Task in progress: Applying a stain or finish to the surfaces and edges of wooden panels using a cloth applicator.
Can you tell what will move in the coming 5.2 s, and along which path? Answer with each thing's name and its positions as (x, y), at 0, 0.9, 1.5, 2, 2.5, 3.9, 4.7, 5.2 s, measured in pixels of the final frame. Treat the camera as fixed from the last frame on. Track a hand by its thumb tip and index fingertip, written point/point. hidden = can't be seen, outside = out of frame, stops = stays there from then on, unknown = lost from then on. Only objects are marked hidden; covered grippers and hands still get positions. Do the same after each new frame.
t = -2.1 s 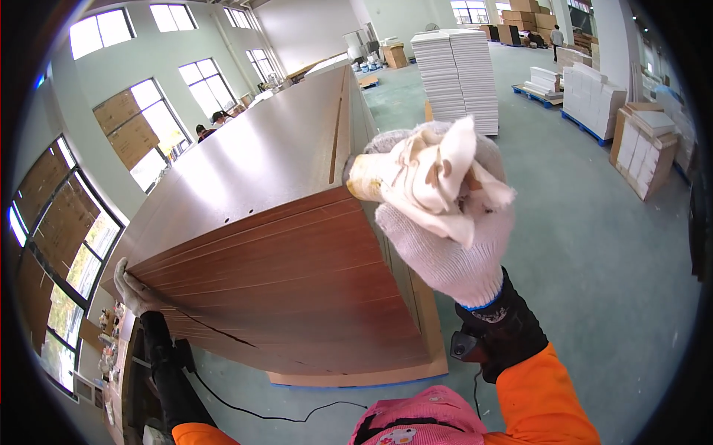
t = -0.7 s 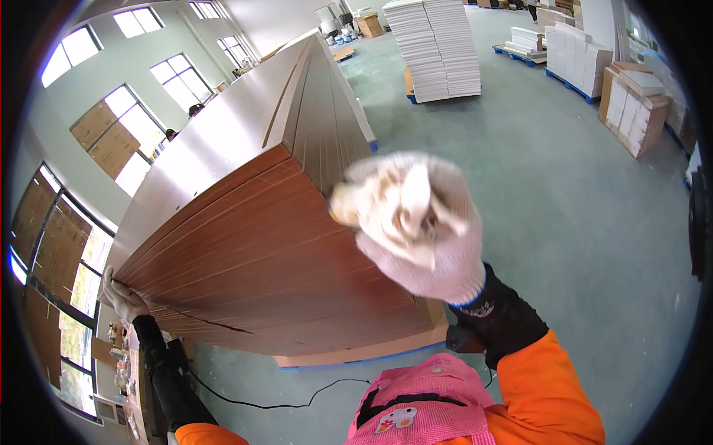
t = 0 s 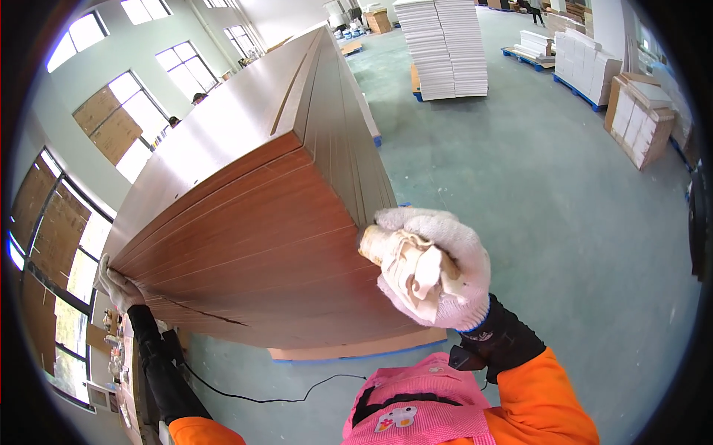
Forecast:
rolled cream cloth applicator: (408, 265) (420, 274) (411, 273) (426, 257) (430, 266) (412, 283) (426, 285) (422, 298)
right hand: (381, 278)/(404, 222) (397, 288)/(409, 247) (397, 288)/(402, 239) (406, 265)/(421, 228) (411, 277)/(422, 242) (384, 289)/(399, 252) (398, 298)/(410, 255) (405, 308)/(418, 278)

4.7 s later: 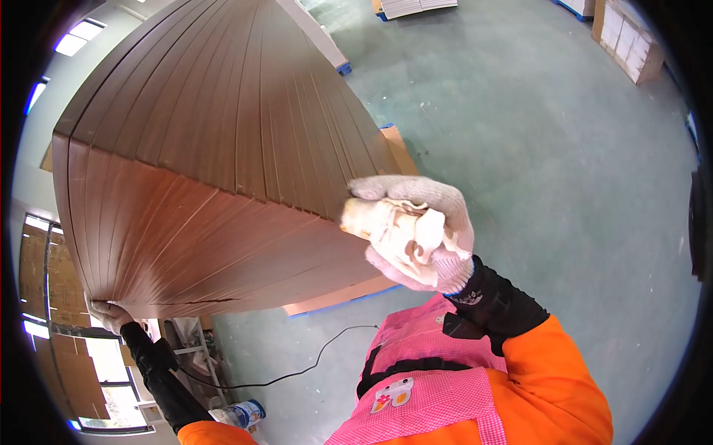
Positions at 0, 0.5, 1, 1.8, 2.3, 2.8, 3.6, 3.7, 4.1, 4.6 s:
rolled cream cloth applicator: (397, 230) (398, 245) (405, 246) (390, 248) (398, 243) (394, 240) (407, 243) (402, 245) (397, 244) (394, 248)
right hand: (364, 252)/(364, 194) (380, 259)/(386, 221) (374, 252)/(390, 220) (377, 254)/(390, 226) (381, 242)/(393, 216) (378, 246)/(387, 216) (385, 252)/(399, 218) (381, 256)/(393, 218) (384, 244)/(396, 220) (387, 247)/(393, 228)

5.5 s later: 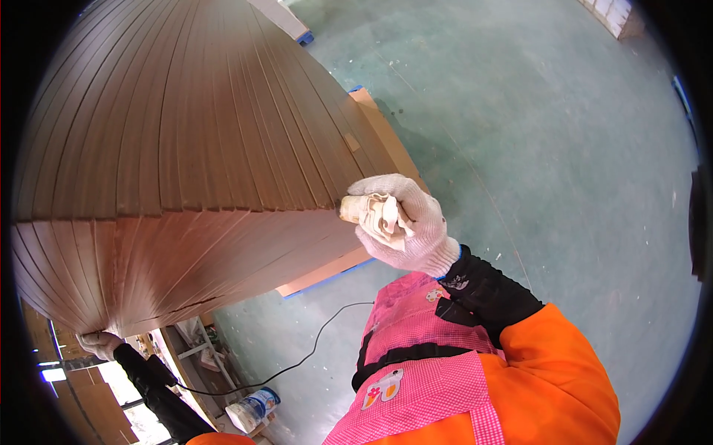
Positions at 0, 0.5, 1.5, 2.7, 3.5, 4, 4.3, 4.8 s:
rolled cream cloth applicator: (377, 216) (376, 216) (388, 211) (385, 207) (383, 215) (405, 214) (374, 216) (374, 211)
right hand: (362, 220)/(369, 192) (361, 217)/(369, 204) (376, 213)/(378, 192) (365, 226)/(369, 194) (360, 228)/(376, 196) (386, 218)/(404, 202) (355, 227)/(374, 196) (364, 215)/(379, 211)

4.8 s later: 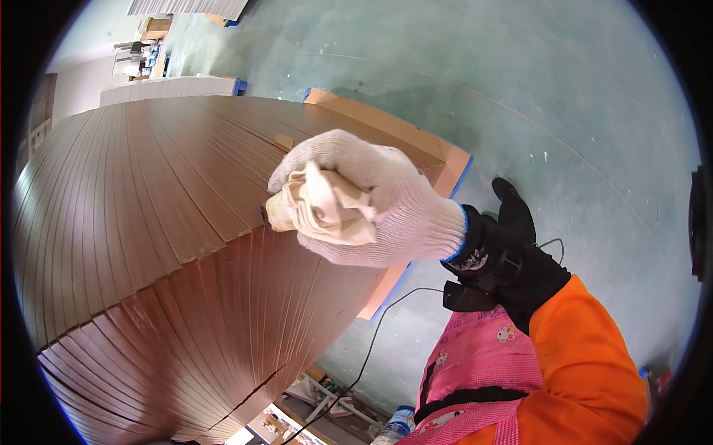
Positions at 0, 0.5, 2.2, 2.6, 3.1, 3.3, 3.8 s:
rolled cream cloth applicator: (316, 207) (335, 191) (384, 177) (373, 179) (368, 178) (357, 180) (408, 162)
right hand: (315, 219)/(313, 203) (328, 218)/(316, 183) (372, 194)/(366, 170) (369, 188)/(378, 181) (361, 206)/(359, 179) (344, 198)/(348, 180) (396, 166)/(407, 169)

